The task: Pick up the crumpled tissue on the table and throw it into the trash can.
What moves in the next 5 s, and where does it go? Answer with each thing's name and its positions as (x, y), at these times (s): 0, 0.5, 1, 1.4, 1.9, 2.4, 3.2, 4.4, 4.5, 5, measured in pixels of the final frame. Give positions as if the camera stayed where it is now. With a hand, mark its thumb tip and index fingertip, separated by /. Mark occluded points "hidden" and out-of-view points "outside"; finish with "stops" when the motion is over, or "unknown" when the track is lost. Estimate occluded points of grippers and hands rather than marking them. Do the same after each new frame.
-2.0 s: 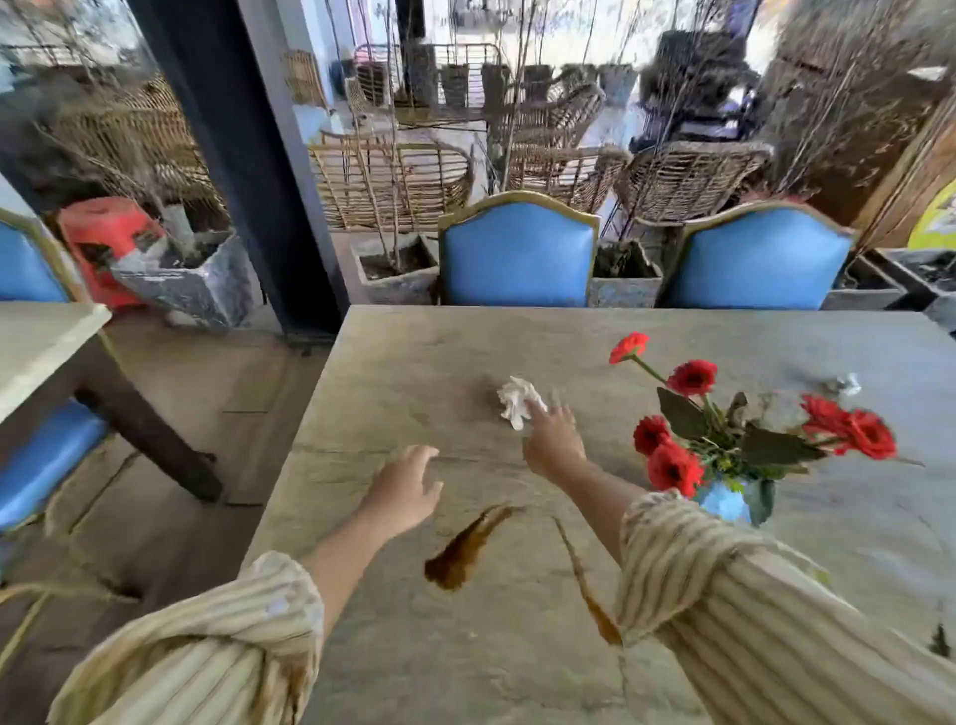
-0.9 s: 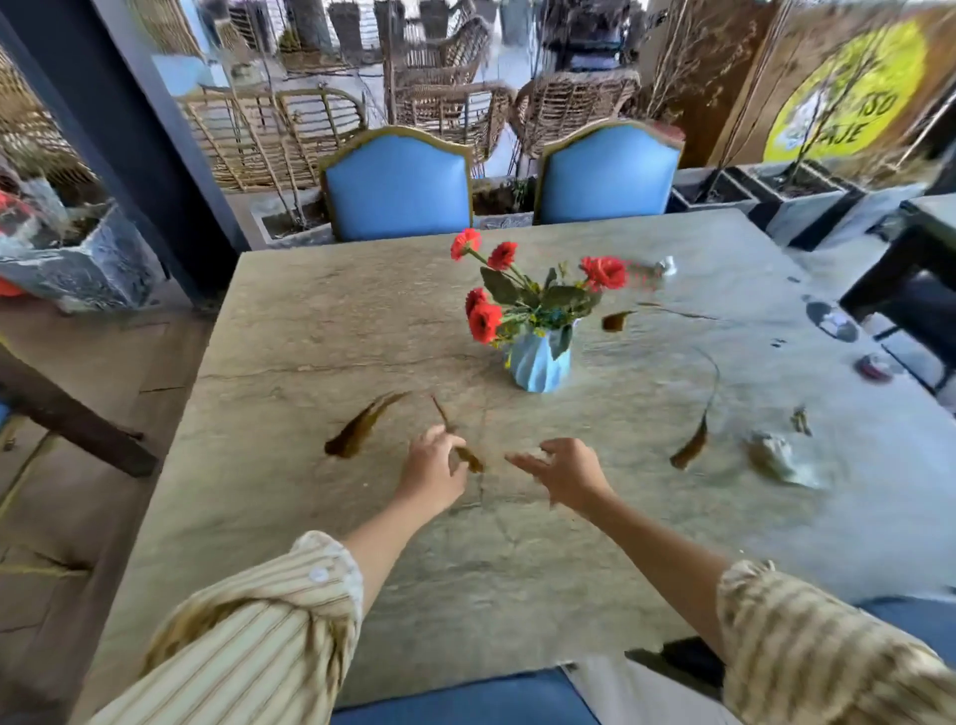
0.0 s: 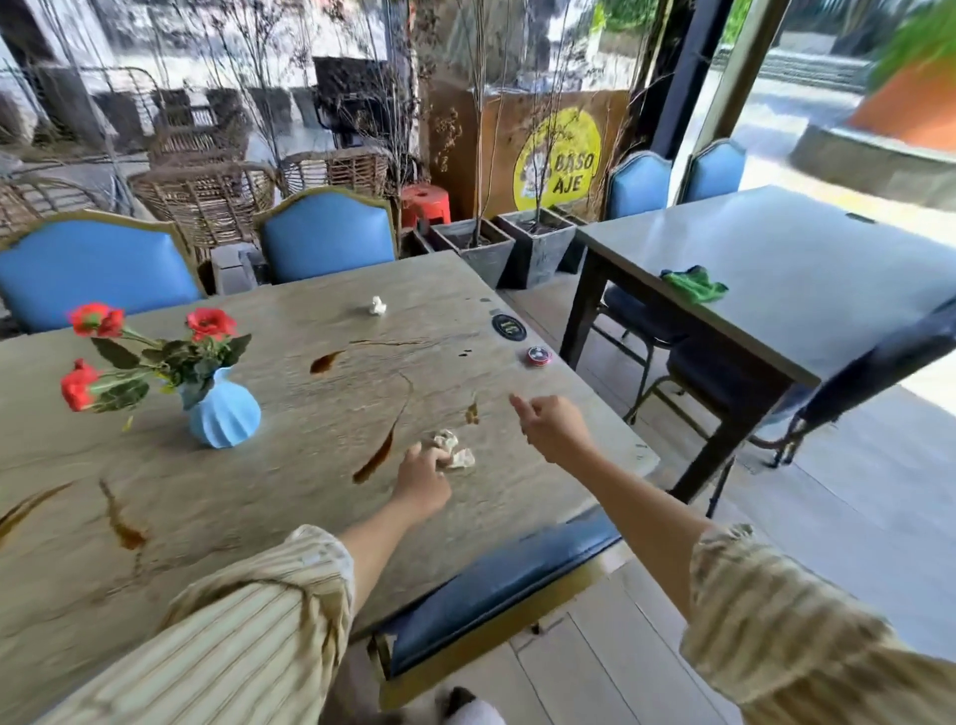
small crumpled white tissue: (376, 306) (376, 306) (376, 306) (376, 306) (376, 306) (376, 306) (482, 296) hidden hidden hidden
left hand: (438, 476)/(448, 458) (453, 457)/(453, 426) (507, 382)/(512, 404) (541, 349)/(524, 336) (498, 321)/(490, 324) (409, 321)/(399, 302) (492, 296)/(489, 295) (578, 373)/(577, 373) (580, 362)/(581, 356) (550, 325)/(546, 326)
right hand: (514, 392)/(527, 435) (537, 405)/(528, 413) (536, 357)/(568, 367) (593, 292)/(625, 302) (541, 283)/(543, 292) (466, 281)/(457, 282) (503, 280)/(523, 287) (603, 347)/(604, 359) (600, 340)/(603, 350) (552, 302)/(552, 317)

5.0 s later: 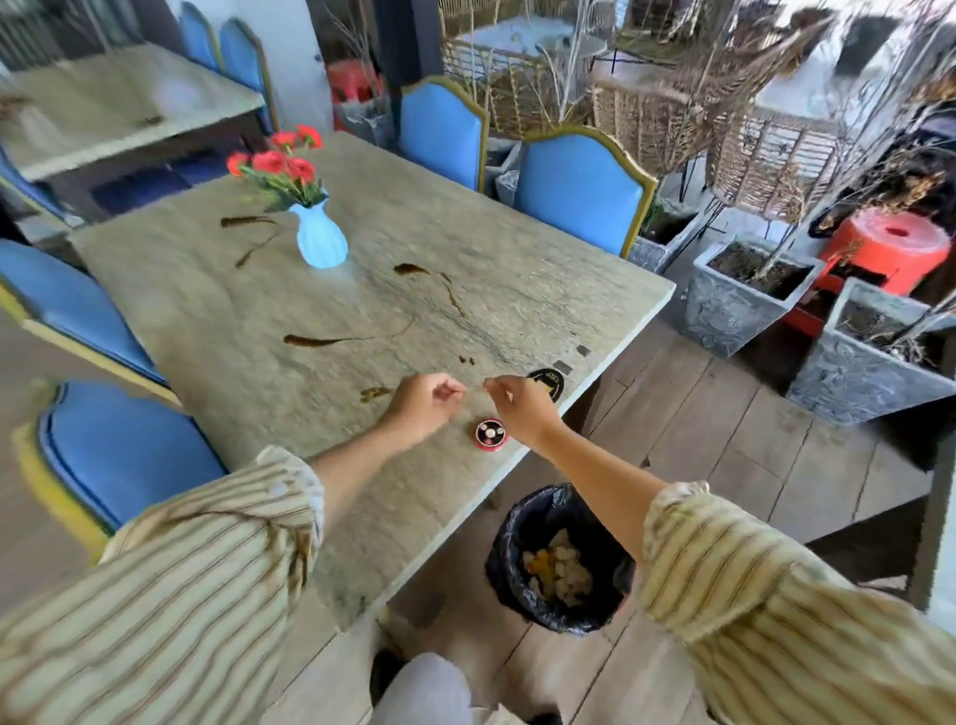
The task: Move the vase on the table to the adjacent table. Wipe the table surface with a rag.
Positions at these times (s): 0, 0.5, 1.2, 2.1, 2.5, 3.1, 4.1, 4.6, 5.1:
light blue vase with red flowers: (320, 236) (320, 236) (320, 236) (315, 235) (304, 248) (394, 238) outside outside outside
left hand: (458, 400)/(460, 398) (307, 352)/(311, 350) (250, 284)/(247, 269) (290, 305)/(266, 275) (283, 302)/(263, 274) (368, 302)/(367, 272) (833, 534)/(819, 459) (874, 584)/(857, 514) (923, 687)/(889, 649)
right hand: (489, 384)/(489, 402) (357, 335)/(366, 321) (273, 248)/(309, 251) (297, 251)/(327, 234) (285, 261)/(316, 244) (370, 252)/(422, 225) (939, 562)/outside outside outside

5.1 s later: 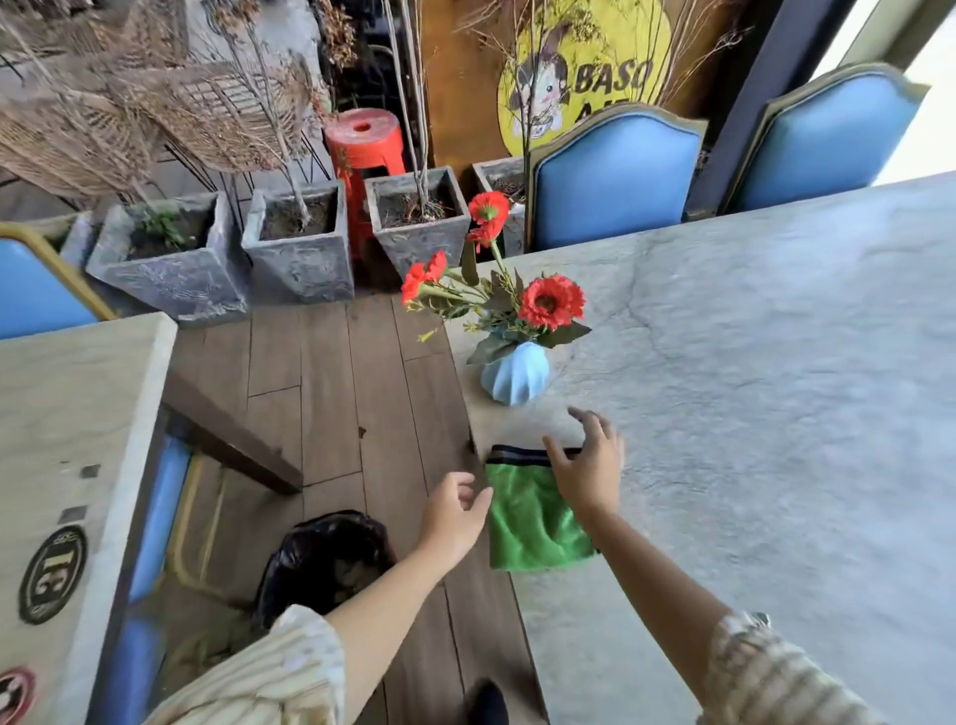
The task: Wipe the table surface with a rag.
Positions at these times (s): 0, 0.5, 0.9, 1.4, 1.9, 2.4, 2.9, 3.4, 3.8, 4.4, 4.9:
green rag with black trim: (533, 511) (497, 544) (352, 614) (142, 700) outside outside outside outside outside outside outside
left hand: (491, 492)/(472, 481) (465, 553)/(453, 538) (310, 647)/(298, 630) outside outside outside outside outside outside outside outside
right hand: (549, 447)/(573, 419) (517, 560)/(540, 514) (344, 609)/(352, 547) (84, 713)/(22, 677) outside outside outside outside outside outside outside

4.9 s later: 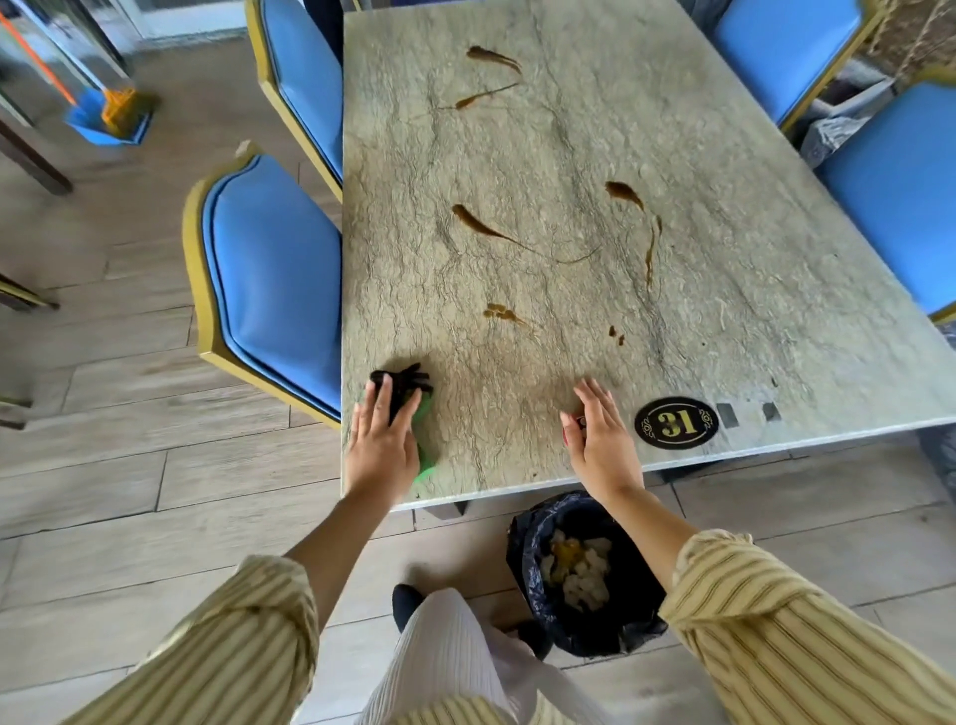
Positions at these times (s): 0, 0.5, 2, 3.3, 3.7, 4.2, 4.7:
green rag with black trim: (405, 410) (479, 423) (507, 282) (466, 359) (397, 339) (638, 296) (564, 291)
left hand: (408, 428)/(415, 393) (503, 459)/(499, 422) (504, 304)/(517, 275) (463, 384)/(463, 356) (437, 356)/(417, 335) (672, 320)/(653, 293) (589, 307)/(574, 288)
right hand: (566, 415)/(577, 384) (556, 425)/(574, 381) (641, 359)/(661, 348) (643, 363)/(659, 348) (667, 360)/(678, 340) (744, 360)/(743, 334) (747, 364)/(746, 334)

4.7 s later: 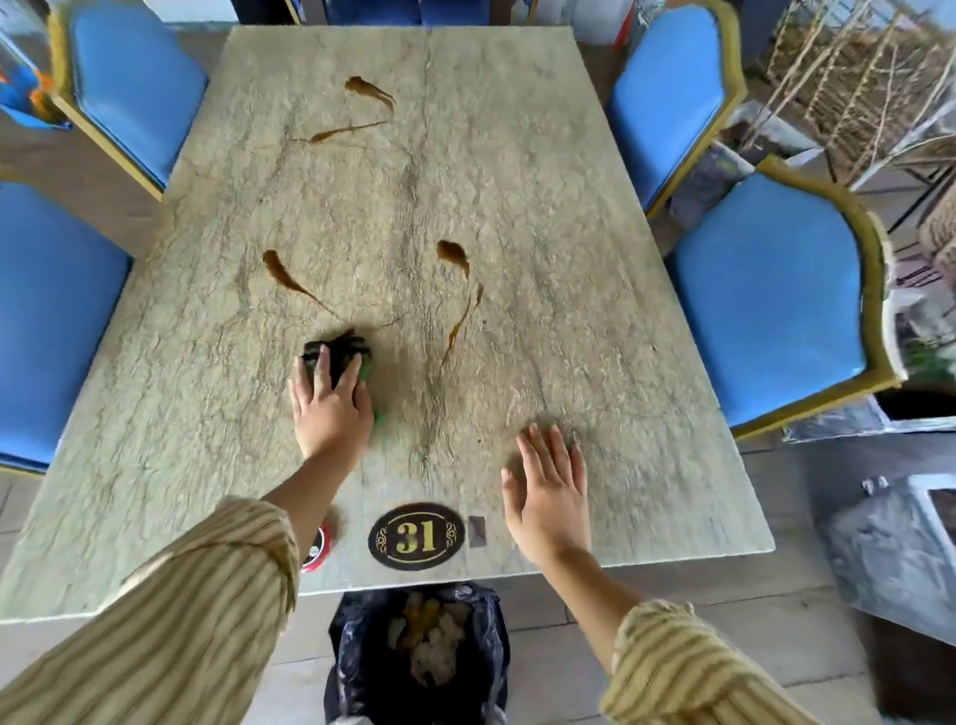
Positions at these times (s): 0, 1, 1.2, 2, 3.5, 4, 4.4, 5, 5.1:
green rag with black trim: (339, 366) (285, 395) (348, 398) (375, 481) (501, 423) (682, 439) (659, 474) (711, 447) (717, 445)
left hand: (363, 387)/(359, 361) (315, 412)/(301, 387) (389, 420)/(375, 392) (406, 507)/(391, 473) (527, 449)/(512, 415) (722, 481)/(708, 439) (684, 513)/(663, 475) (756, 515)/(737, 452) (756, 517)/(745, 453)
right hand: (514, 472)/(527, 435) (526, 472)/(528, 435) (528, 473)/(531, 431) (693, 457)/(678, 420) (676, 380)/(648, 346) (687, 380)/(655, 353) (685, 398)/(658, 359) (691, 377)/(654, 358) (688, 376)/(650, 360)

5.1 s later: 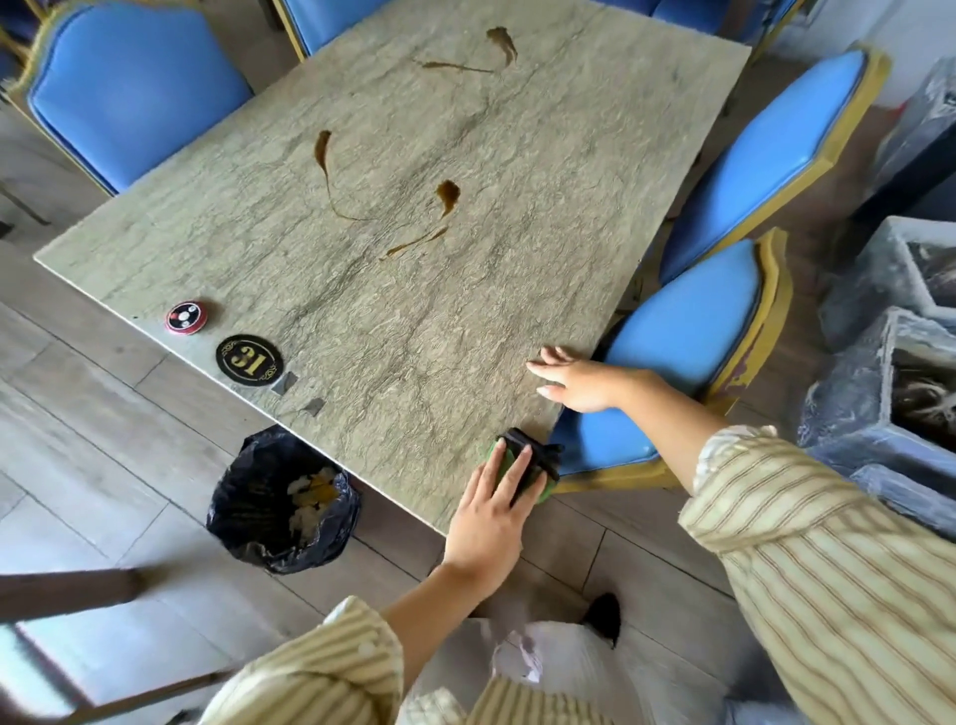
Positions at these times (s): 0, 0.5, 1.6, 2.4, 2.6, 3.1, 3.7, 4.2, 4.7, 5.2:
green rag with black trim: (527, 462) (488, 438) (545, 311) (466, 300) (512, 300) (464, 327) (386, 274) (423, 274) (455, 156) (378, 272)
left hand: (503, 534)/(536, 479) (504, 478)/(494, 445) (575, 349)/(558, 315) (499, 295)/(463, 291) (487, 328)/(445, 309) (446, 375)/(409, 373) (445, 370)/(407, 373) (443, 346)/(409, 361) (458, 306)/(416, 322) (456, 306)/(414, 320)
right hand: (539, 386)/(529, 360) (552, 375)/(547, 343) (569, 262)/(557, 237) (556, 253)/(554, 227) (518, 263)/(496, 241) (469, 334)/(429, 327) (391, 274)/(366, 264) (434, 269)/(400, 272) (458, 158)/(446, 155) (388, 273)/(360, 275)

